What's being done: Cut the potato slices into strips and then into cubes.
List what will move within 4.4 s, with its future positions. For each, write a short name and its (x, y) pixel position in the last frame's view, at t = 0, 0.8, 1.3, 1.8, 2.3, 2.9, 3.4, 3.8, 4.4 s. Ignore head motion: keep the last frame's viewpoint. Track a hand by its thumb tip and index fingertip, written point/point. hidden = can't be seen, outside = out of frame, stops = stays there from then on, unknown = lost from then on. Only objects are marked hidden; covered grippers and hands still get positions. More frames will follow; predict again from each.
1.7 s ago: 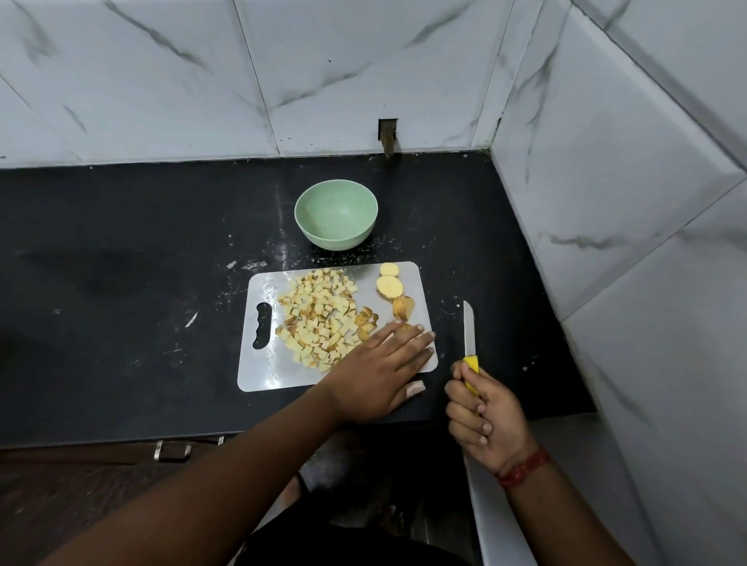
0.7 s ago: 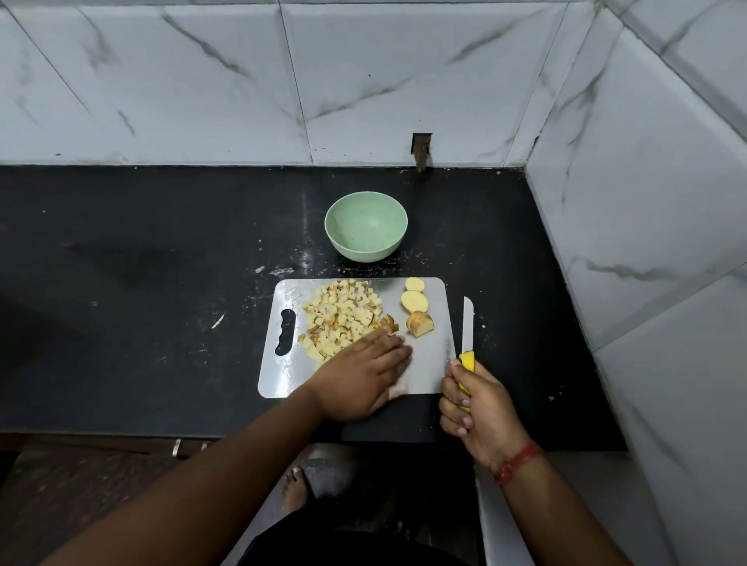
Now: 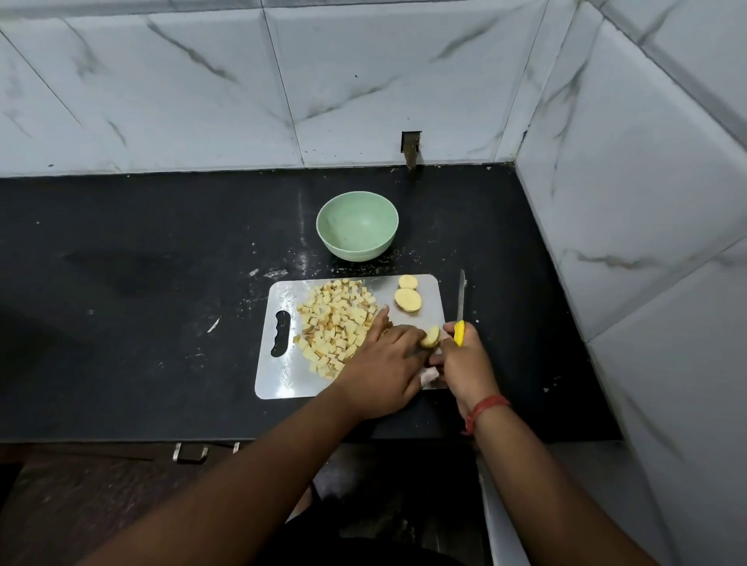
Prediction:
yellow-handled knife: (460, 319) (444, 309) (443, 304) (463, 299) (497, 297) (445, 332) (438, 332) (454, 326) (441, 370)
potato slice: (431, 336) (423, 331) (423, 329) (439, 319) (466, 310) (430, 343) (419, 355) (422, 346) (417, 343)
left hand: (423, 370)/(421, 351) (420, 362)/(422, 339) (424, 365)/(422, 343) (424, 369)/(427, 339) (433, 367)/(435, 333) (411, 356)/(414, 339) (406, 367)/(408, 349) (417, 377)/(415, 349) (415, 383)/(415, 349)
right hand: (444, 332)/(437, 325) (439, 331)/(432, 320) (433, 325)/(427, 308) (452, 324)/(444, 302) (476, 313)/(476, 295) (445, 354)/(427, 338) (433, 355)/(418, 341) (445, 337)/(436, 316) (440, 377)/(433, 389)

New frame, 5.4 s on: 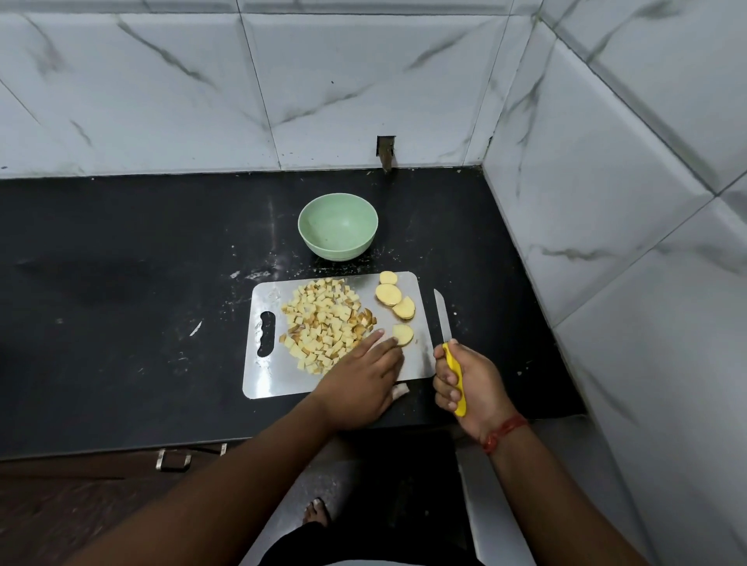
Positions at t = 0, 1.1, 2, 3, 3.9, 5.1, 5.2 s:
yellow-handled knife: (448, 348) (448, 373) (424, 354) (423, 365) (424, 380) (414, 357) (416, 361)
left hand: (405, 383)/(396, 353) (406, 367)/(398, 331) (398, 370)/(396, 338) (396, 370)/(393, 342) (394, 371)/(389, 351) (397, 375)/(398, 345) (398, 375)/(399, 346)
right hand: (449, 342)/(434, 356) (446, 381)/(450, 389) (425, 364)/(428, 364) (430, 390)/(429, 383) (436, 410)/(430, 402) (426, 384)/(425, 370) (426, 390)/(425, 378)

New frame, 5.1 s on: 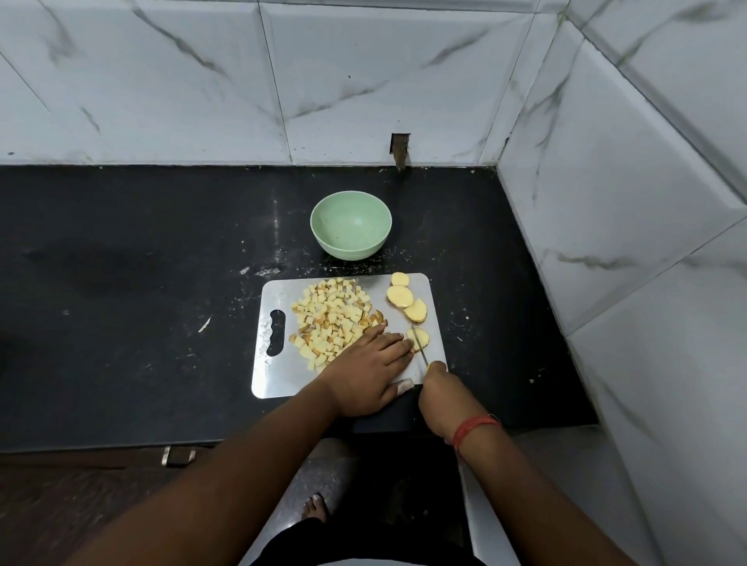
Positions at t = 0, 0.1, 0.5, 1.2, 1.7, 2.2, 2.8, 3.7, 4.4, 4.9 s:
yellow-handled knife: (425, 361) (427, 365) (443, 389) (443, 380) (435, 391) (429, 363) (443, 383) (440, 396) (418, 367) (431, 390)
left hand: (407, 379)/(409, 348) (408, 379)/(409, 349) (409, 380)/(409, 348) (412, 366)/(405, 346) (405, 356)/(402, 338) (401, 377)/(407, 346) (397, 381)/(406, 346) (402, 379)/(403, 345) (398, 375)/(397, 341) (398, 375)/(394, 340)
right hand: (437, 389)/(436, 375) (437, 395)/(435, 382) (445, 406)/(448, 412) (447, 404)/(447, 401) (437, 406)/(438, 412) (443, 392)/(441, 379) (447, 402)/(449, 403) (444, 415)/(444, 416) (429, 394)/(426, 385) (434, 410)/(436, 411)

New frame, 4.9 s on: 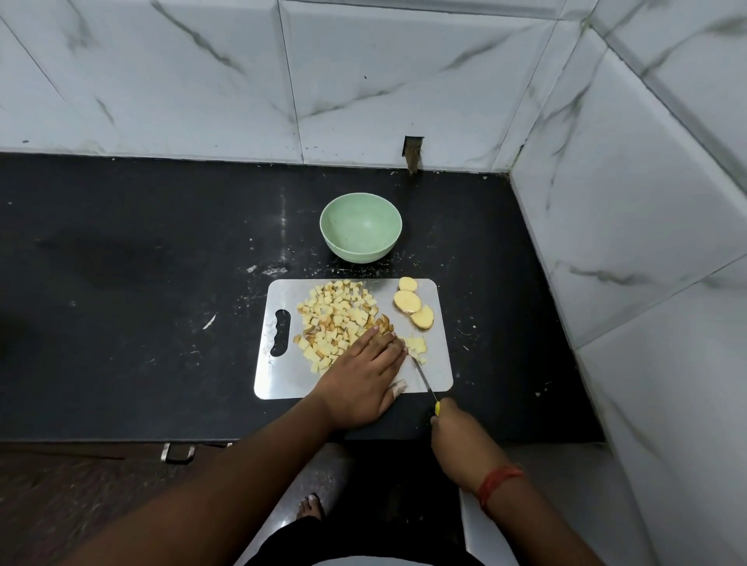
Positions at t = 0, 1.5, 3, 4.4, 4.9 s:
yellow-handled knife: (435, 399) (466, 353) (469, 352) (437, 376) (435, 372)
potato slice: (423, 316) (425, 313) (418, 350) stops
left hand: (402, 382)/(399, 346) (432, 350)/(430, 323) (413, 358)/(409, 346) (412, 384)/(415, 351) (409, 385)/(411, 353)
right hand: (438, 419)/(439, 421) (454, 366)/(459, 381) (457, 363)/(461, 379) (440, 402)/(439, 398) (441, 397)/(442, 387)

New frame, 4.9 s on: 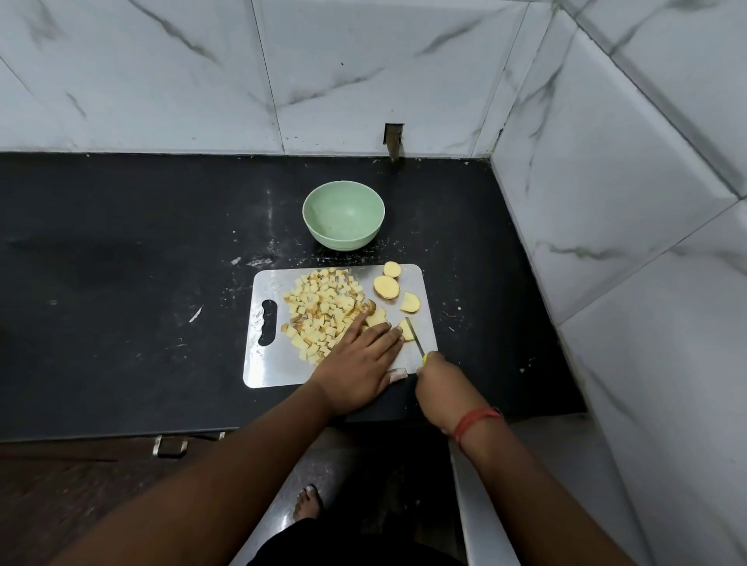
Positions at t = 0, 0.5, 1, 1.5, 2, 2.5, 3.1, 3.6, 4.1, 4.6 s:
yellow-handled knife: (423, 354) (432, 385) (424, 355) (420, 353) (424, 367) (450, 356) (430, 324) (446, 331) (425, 323) (437, 331)
left hand: (397, 368)/(398, 337) (400, 366)/(399, 334) (398, 362)/(398, 335) (397, 360)/(399, 333) (396, 360)/(398, 333) (399, 363)/(397, 333) (406, 338)/(398, 324) (390, 335)/(391, 318) (395, 350)/(392, 329) (401, 362)/(401, 333)
right hand: (429, 377)/(429, 367) (436, 406)/(436, 405) (429, 373)/(430, 370) (428, 377)/(427, 367) (426, 389)/(427, 386) (441, 368)/(447, 383) (420, 341)/(413, 338) (430, 340)/(426, 332) (426, 336)/(417, 320) (431, 344)/(422, 344)

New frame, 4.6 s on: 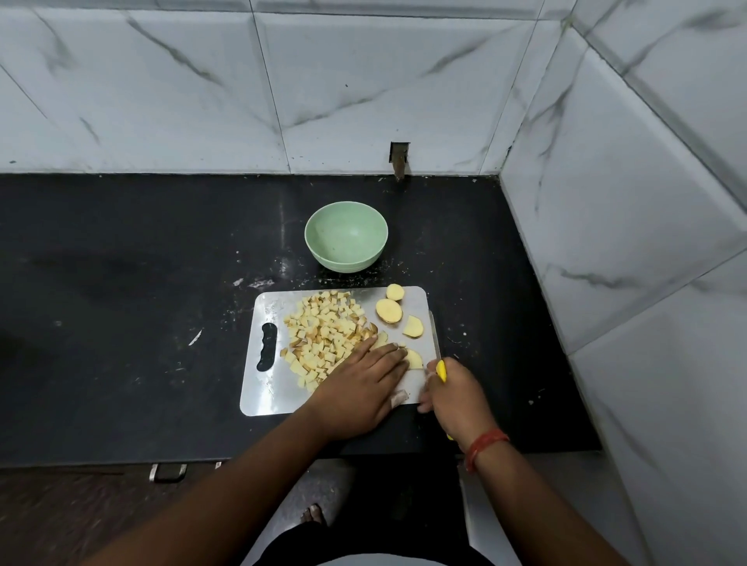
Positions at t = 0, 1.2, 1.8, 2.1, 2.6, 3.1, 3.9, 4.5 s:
yellow-handled knife: (440, 359) (423, 384) (437, 412) (425, 385) (422, 381) (429, 409) (417, 380) (432, 403)
left hand: (402, 392)/(403, 360) (397, 402)/(403, 363) (404, 408)/(403, 363) (401, 407)/(400, 365) stops
right hand: (434, 373)/(424, 374) (429, 415)/(433, 440) (436, 441)/(437, 438) (431, 434)/(430, 408) (424, 405)/(425, 399) (431, 442)/(433, 428) (419, 404)/(424, 392) (431, 424)/(434, 423)

